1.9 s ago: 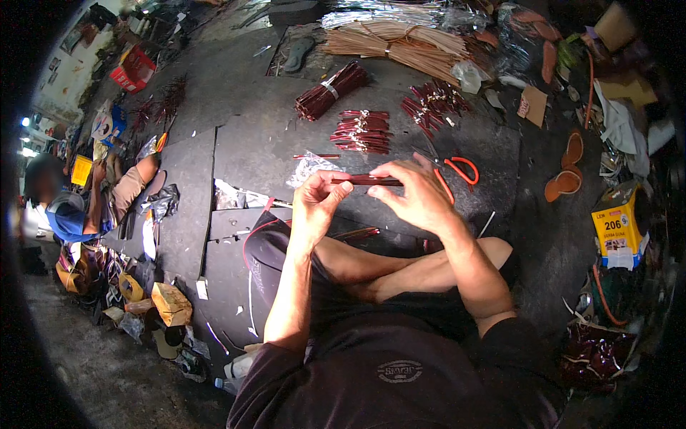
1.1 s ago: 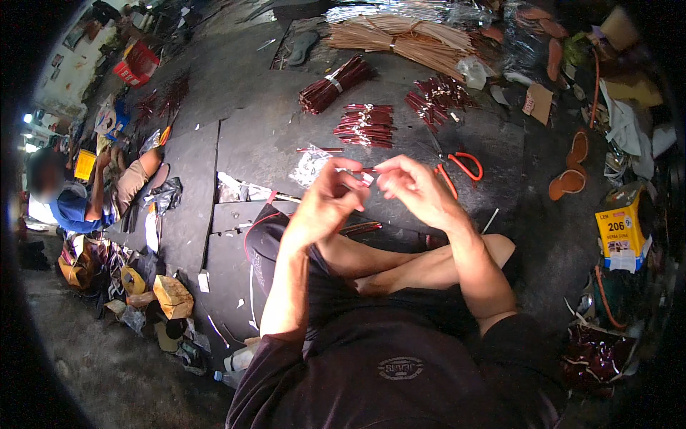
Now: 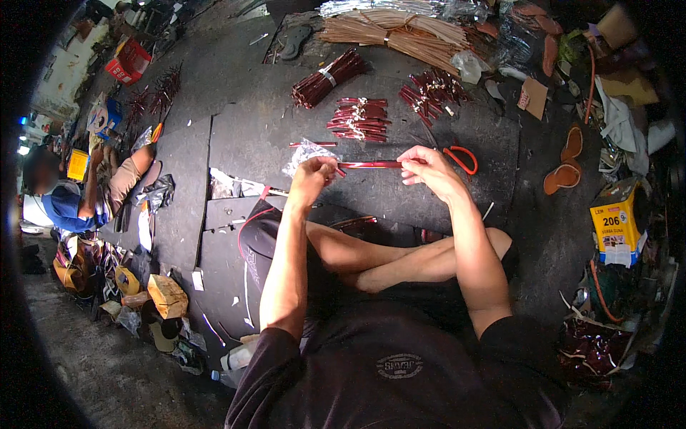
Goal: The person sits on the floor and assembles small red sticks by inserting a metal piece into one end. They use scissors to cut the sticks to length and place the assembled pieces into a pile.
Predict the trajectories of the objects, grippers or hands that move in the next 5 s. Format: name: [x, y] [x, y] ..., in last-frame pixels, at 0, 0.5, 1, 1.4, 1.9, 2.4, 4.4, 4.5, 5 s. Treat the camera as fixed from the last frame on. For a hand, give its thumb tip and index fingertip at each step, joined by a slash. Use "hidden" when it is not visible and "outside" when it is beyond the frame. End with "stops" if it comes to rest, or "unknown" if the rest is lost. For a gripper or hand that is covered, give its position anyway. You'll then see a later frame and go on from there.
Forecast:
orange-handled scissors: [447, 153] [447, 153] [447, 153] [439, 155] [435, 157] [370, 160] [339, 142] [337, 140] [339, 135]
left hand: [329, 161]/[331, 163] [370, 204]/[365, 178] [373, 204]/[360, 175] [375, 204]/[360, 175] [379, 204]/[364, 173] [380, 205]/[364, 175] [394, 188]/[405, 190] [394, 187]/[405, 188] [392, 185]/[400, 185]
right hand: [403, 163]/[398, 162] [396, 168]/[395, 169] [397, 166]/[397, 168] [437, 175]/[456, 159] [439, 175]/[453, 159] [408, 164]/[404, 198] [393, 138]/[398, 204] [392, 138]/[398, 203] [388, 142]/[395, 196]

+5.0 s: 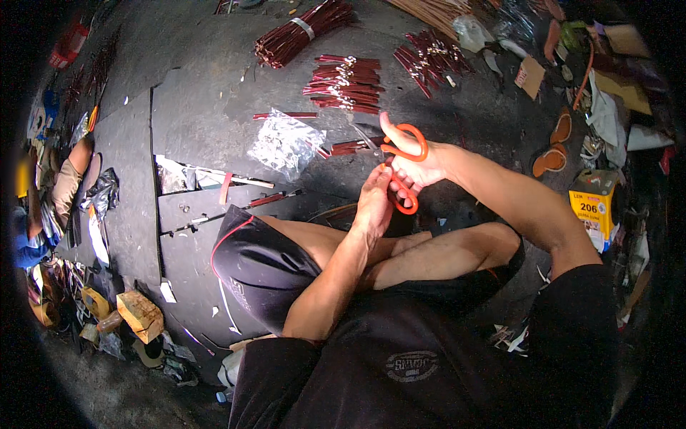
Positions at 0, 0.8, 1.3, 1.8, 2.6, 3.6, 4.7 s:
orange-handled scissors: [393, 156] [418, 204] [416, 192] [412, 191] [411, 169] [418, 208] [446, 145]
short dark red strip: [357, 150] [369, 160] [368, 159] [369, 160] [366, 164] [360, 167] [252, 141]
left hand: [388, 168]/[397, 168] [350, 159]/[347, 164] [350, 159]/[349, 162] [351, 159]/[350, 163] [404, 181]/[413, 185] [360, 169]/[351, 170] [252, 132]/[257, 130]
right hand: [389, 118]/[394, 184] [428, 175]/[412, 226] [431, 156]/[407, 216] [427, 158]/[404, 216] [408, 126]/[408, 203] [436, 176]/[405, 231] [283, 150]/[281, 136]

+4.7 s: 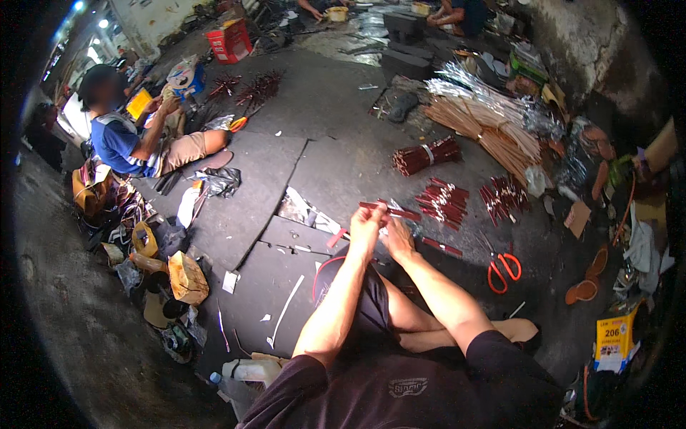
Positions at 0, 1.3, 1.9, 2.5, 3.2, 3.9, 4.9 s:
short dark red strip: [384, 209] [411, 240] [458, 275] [464, 284] [456, 272] [454, 243] [471, 254]
small metal buckle: hidden [424, 223] [468, 267] [474, 273] [468, 268] [470, 260] [462, 261]
left hand: [383, 205]/[385, 206] [417, 218]/[423, 228] [461, 254]/[464, 266] [464, 262]/[471, 273] [465, 263]/[462, 272] [441, 241]/[441, 239] [458, 262]/[456, 254]
right hand: [386, 233]/[388, 222] [435, 228]/[431, 219] [470, 281]/[480, 256] [476, 287]/[485, 269] [481, 276]/[484, 262] [479, 266]/[477, 260] [468, 266]/[470, 260]

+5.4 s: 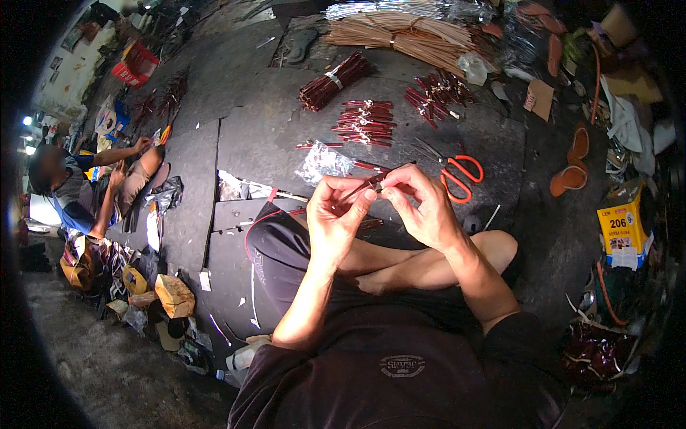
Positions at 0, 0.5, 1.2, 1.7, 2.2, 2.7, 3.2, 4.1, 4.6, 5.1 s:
short dark red strip: [370, 181] [381, 171] [375, 182] [380, 200] [373, 191] [370, 189] [373, 187] [370, 179] [367, 183] [368, 187]
small metal buckle: [376, 186] [376, 184] [371, 189] [377, 204] [375, 198] [375, 198] [375, 204] [375, 205] [377, 198] [376, 190]
left hand: [370, 194]/[358, 186] [372, 196]/[359, 188] [367, 200]/[359, 191] [370, 213]/[361, 197] [368, 210]/[363, 190] [363, 196]/[366, 182] [356, 191]/[364, 180] [350, 184]/[361, 172] [348, 187]/[359, 178] [354, 191]/[362, 181]
right hand: [388, 192]/[389, 184] [389, 192]/[386, 180] [386, 192]/[385, 177] [389, 213]/[388, 194] [387, 206]/[391, 190] [390, 200]/[386, 193] [388, 202]/[385, 195] [388, 204]/[384, 196] [391, 199]/[386, 194] [391, 194]/[387, 190]

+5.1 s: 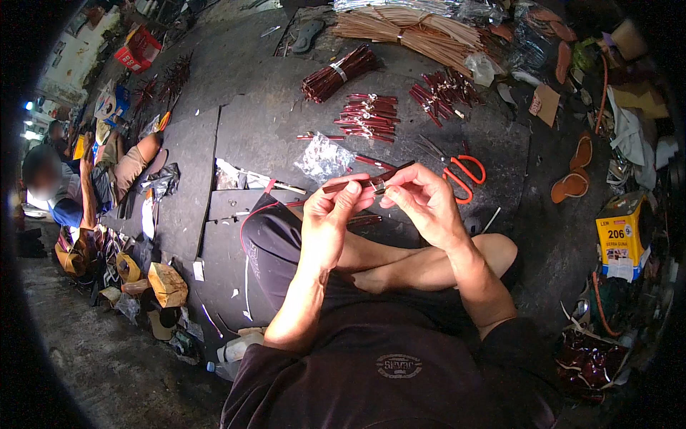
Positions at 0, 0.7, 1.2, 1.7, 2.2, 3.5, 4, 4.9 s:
short dark red strip: [371, 182] [379, 175] [380, 177] [375, 195] [378, 196] [387, 198] [381, 193] [355, 194]
small metal buckle: [378, 187] [377, 183] [374, 187] [376, 197] [376, 196] [390, 200] [384, 198] hidden
left hand: [356, 186]/[364, 176] [374, 199]/[362, 179] [372, 200]/[362, 180] [373, 209]/[366, 191] [370, 206]/[365, 193] [382, 204]/[382, 189] [374, 196]/[376, 189] [357, 204]/[359, 196]
right hand: [394, 191]/[390, 187] [388, 195]/[387, 184] [388, 196]/[383, 187] [386, 208]/[387, 186] [389, 203]/[389, 190] [400, 205]/[401, 195] [395, 203]/[392, 193] [370, 197]/[371, 195]

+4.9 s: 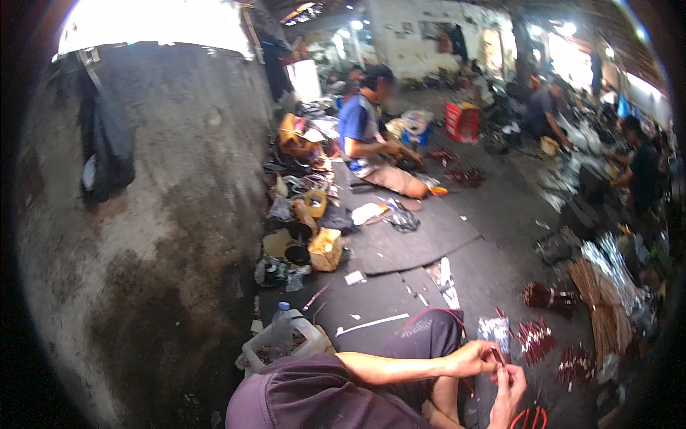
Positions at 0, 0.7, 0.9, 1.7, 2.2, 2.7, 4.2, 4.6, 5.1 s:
short dark red strip: [499, 360] [490, 365] [498, 359] [516, 358] [513, 360] [515, 359] [512, 362] [519, 354] [521, 357]
left hand: [496, 365]/[500, 363] [489, 371]/[490, 370] [499, 360]/[498, 363] [514, 359]/[518, 352] [511, 351]/[515, 349] [515, 359]/[519, 354] [509, 366]/[513, 356] [510, 335]/[514, 341] [501, 346]/[506, 349]
right hand: [503, 369]/[502, 370] [493, 375]/[494, 371] [501, 372]/[503, 368] [514, 373]/[516, 373] [518, 373]/[524, 367] [515, 373]/[522, 367] [508, 375]/[515, 371] [534, 379]/[533, 374] [527, 376]/[525, 368]

